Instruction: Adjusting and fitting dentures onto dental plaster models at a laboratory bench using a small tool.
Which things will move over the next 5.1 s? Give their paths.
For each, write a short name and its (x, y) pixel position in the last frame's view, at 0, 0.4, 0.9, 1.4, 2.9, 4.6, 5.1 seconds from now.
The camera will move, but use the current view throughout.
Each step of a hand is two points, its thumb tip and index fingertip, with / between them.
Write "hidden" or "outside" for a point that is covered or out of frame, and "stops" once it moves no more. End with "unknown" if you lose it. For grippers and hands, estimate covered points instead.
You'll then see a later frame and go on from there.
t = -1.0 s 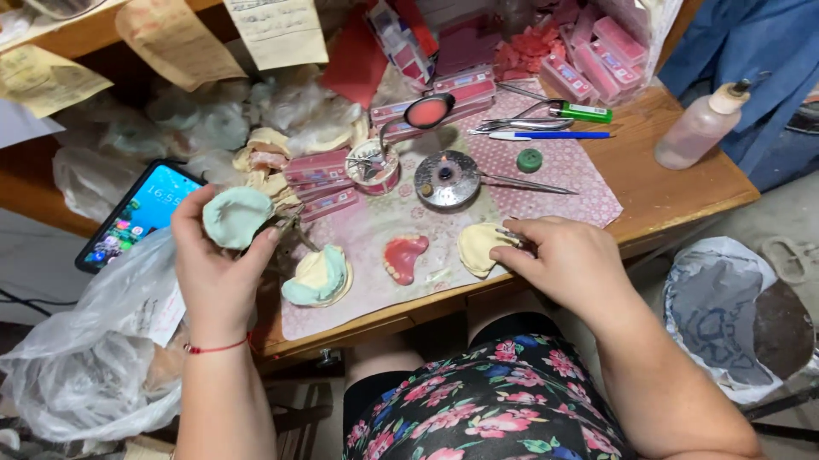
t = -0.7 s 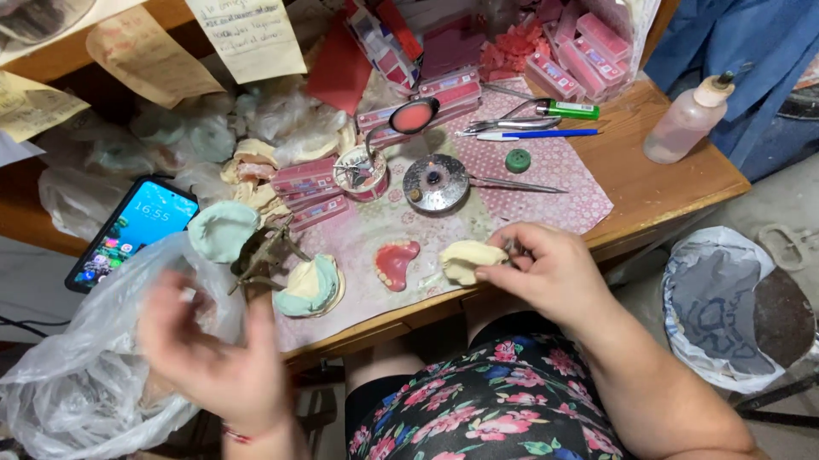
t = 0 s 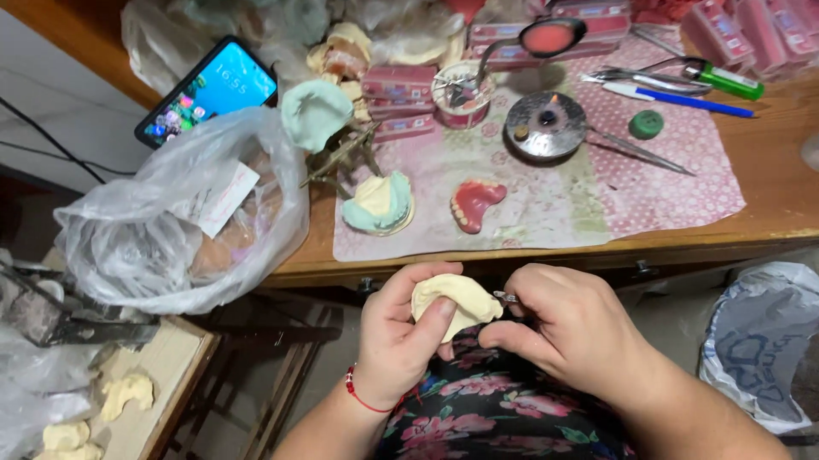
cream plaster dental model: (454, 303) (450, 299) (448, 291) (449, 289) (449, 289) (315, 308) (258, 194)
small metal carving tool: (507, 299) (494, 296) (489, 290) (494, 284) (494, 288) hidden hidden
left hand: (451, 302)/(458, 273) (449, 301)/(451, 271) (446, 292)/(447, 265) (449, 292)/(445, 262) (448, 292)/(449, 265) (315, 348)/(275, 284) (247, 232)/(229, 171)
right hand: (483, 338)/(524, 313) (477, 324)/(524, 312) (475, 307)/(513, 308) (479, 305)/(509, 301) (473, 313)/(519, 301) (618, 212)/(612, 212) (268, 320)/(229, 275)

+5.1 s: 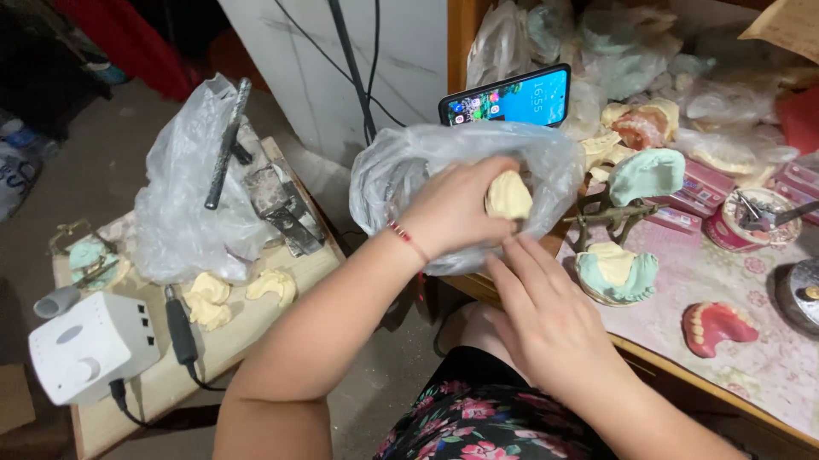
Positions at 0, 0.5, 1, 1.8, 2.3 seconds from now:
small purple dental piece: (474, 232) (474, 232) (484, 227) (492, 227) (507, 239)
left hand: (506, 227)/(516, 170) (467, 201)/(492, 168) (470, 227)/(478, 226) (478, 223)/(469, 216) (486, 227)/(485, 218)
right hand: (489, 312)/(495, 259) (490, 283)/(514, 275) (480, 293)/(487, 250) (504, 273)/(501, 252) (607, 360)/(589, 336)

